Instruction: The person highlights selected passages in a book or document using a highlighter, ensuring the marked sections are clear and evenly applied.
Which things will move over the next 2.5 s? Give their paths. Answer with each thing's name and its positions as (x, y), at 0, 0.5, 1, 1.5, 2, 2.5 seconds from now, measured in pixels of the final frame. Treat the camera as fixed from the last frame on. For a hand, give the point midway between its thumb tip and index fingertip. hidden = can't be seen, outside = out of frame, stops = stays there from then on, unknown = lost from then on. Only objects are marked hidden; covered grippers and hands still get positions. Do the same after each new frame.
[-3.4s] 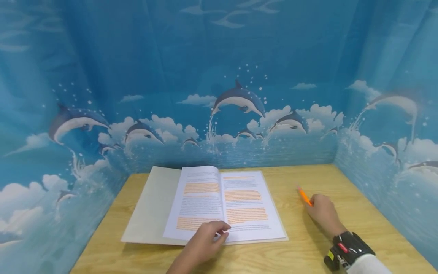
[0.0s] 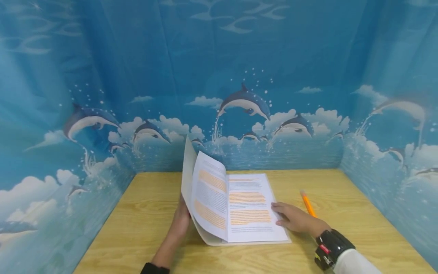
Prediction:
book with off-white cover: (231, 204) (244, 199) (248, 203) (247, 204) stops
left hand: (189, 187) (225, 200) (235, 212) (235, 217) (233, 219) unknown

